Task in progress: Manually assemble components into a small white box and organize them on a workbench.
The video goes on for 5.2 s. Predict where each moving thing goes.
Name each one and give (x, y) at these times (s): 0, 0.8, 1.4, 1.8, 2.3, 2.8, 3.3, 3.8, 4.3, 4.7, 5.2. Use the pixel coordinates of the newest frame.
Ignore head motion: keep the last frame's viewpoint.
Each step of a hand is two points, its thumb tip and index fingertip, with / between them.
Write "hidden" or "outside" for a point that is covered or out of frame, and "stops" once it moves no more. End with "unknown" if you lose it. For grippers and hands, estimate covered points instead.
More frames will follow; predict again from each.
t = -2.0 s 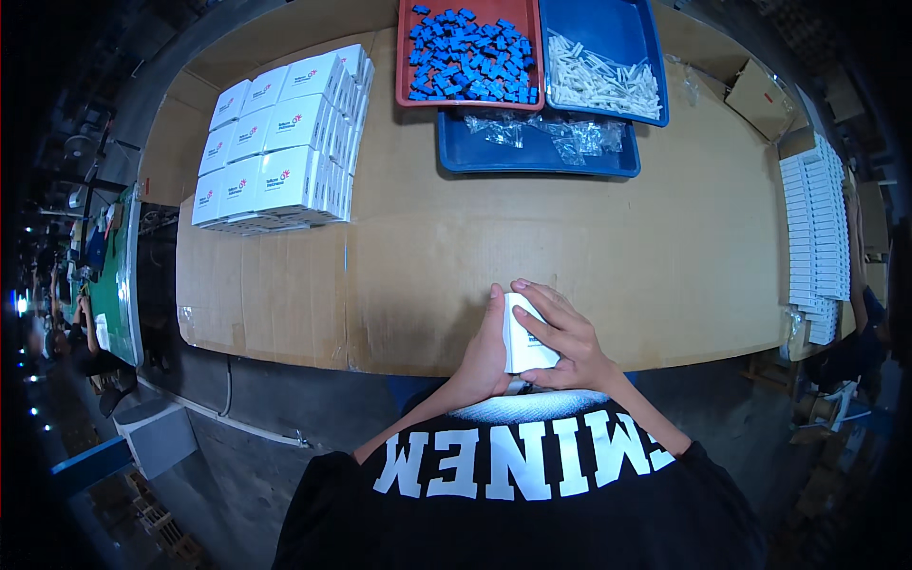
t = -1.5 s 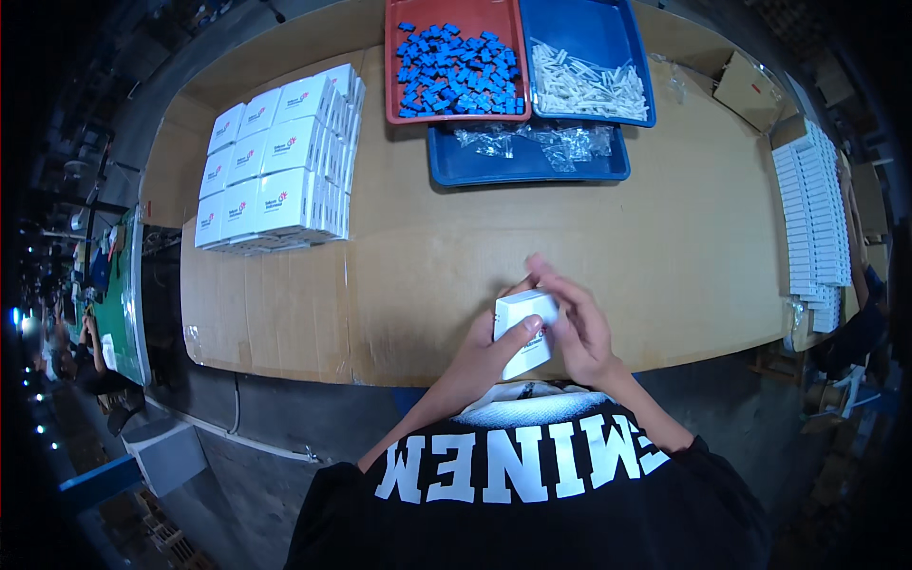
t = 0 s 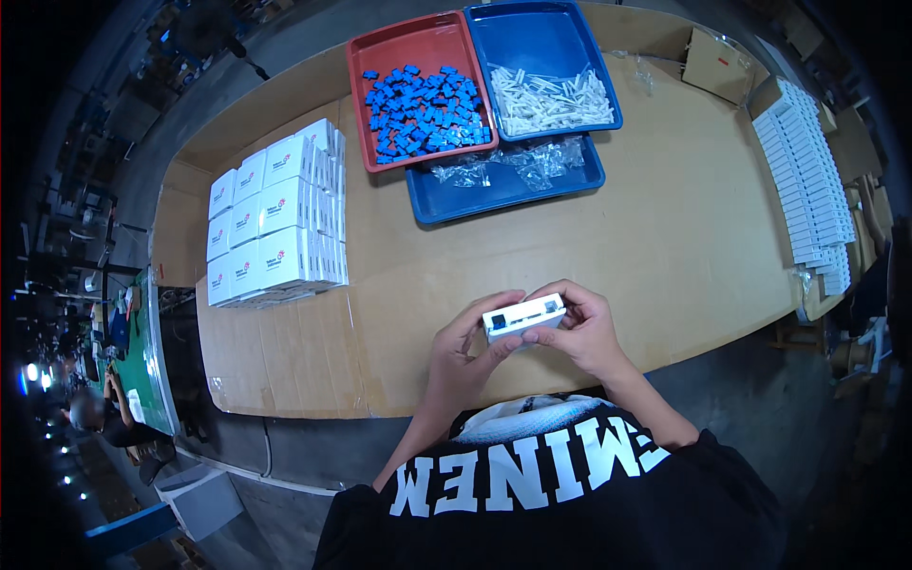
small white plastic box: (524, 318) (520, 335) (518, 334) (517, 336) (519, 337) (517, 318) (517, 326) (518, 321) (517, 318) (518, 306) (520, 310)
left hand: (520, 340)/(513, 297) (515, 358)/(518, 321) (515, 356)/(514, 316) (507, 359)/(507, 325) (506, 356)/(509, 323) (504, 343)/(500, 319) (516, 348)/(510, 326) (520, 347)/(510, 326) (473, 309)/(512, 311) (504, 317)/(501, 297) (528, 339)/(506, 292)
right hand: (529, 337)/(529, 300) (536, 354)/(530, 317) (534, 347)/(529, 316) (535, 350)/(526, 316) (533, 354)/(527, 317) (531, 335)/(527, 291) (526, 341)/(523, 318) (527, 330)/(522, 307) (541, 339)/(524, 299) (530, 304)/(531, 286) (537, 297)/(525, 279)

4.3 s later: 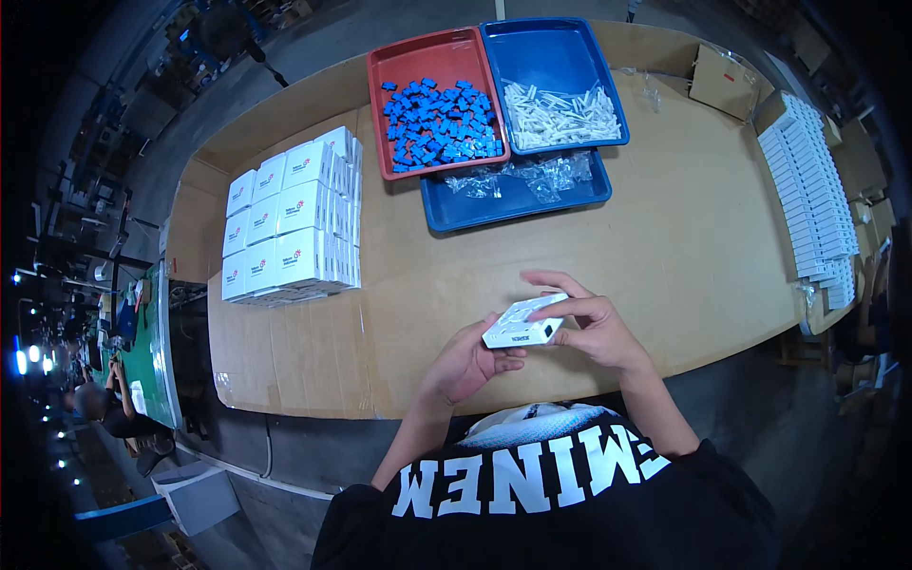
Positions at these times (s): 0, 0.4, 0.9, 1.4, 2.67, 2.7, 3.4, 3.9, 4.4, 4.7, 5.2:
small white plastic box: (524, 323) (526, 312) (528, 315) (516, 313) (720, 333) (730, 340) (799, 338) (825, 310) (826, 288) stops
left hand: (482, 314)/(519, 318) (512, 322)/(509, 304) (534, 343)/(514, 297) (535, 339)/(498, 284) unknown
right hand: (546, 343)/(531, 303) (537, 310)/(538, 293) (544, 304)/(533, 287) (536, 299)/(510, 313) (722, 327)/(713, 301) (730, 332)/(722, 307) (805, 341)/(799, 325) (828, 313)/(822, 311) (817, 289)/(826, 290) (814, 290)/(823, 288) (785, 353)/(793, 348)

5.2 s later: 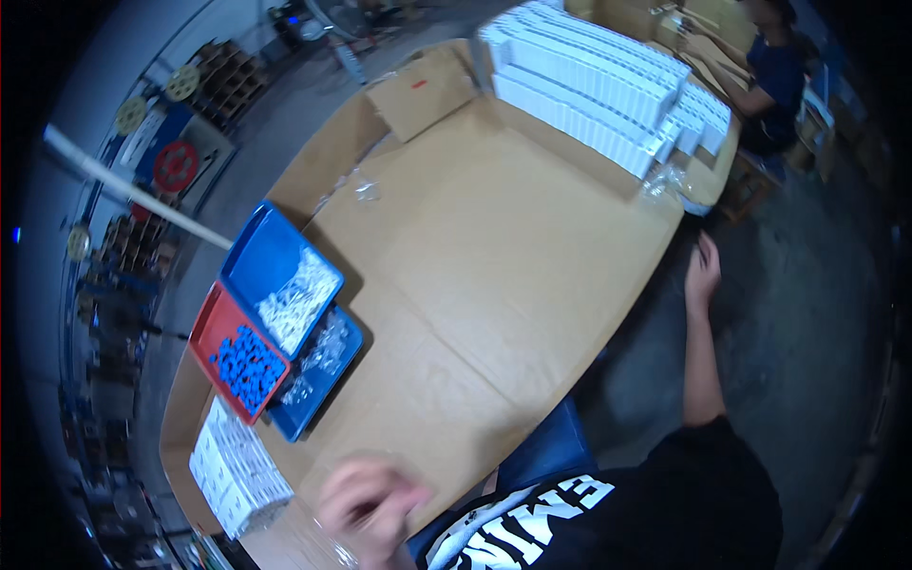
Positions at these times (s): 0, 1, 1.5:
left hand: (421, 482)/(392, 487) (415, 555)/(402, 557) (416, 547)/(417, 543)
right hand: (697, 248)/(702, 233) (574, 401)/(588, 396) (409, 432)/(420, 434)

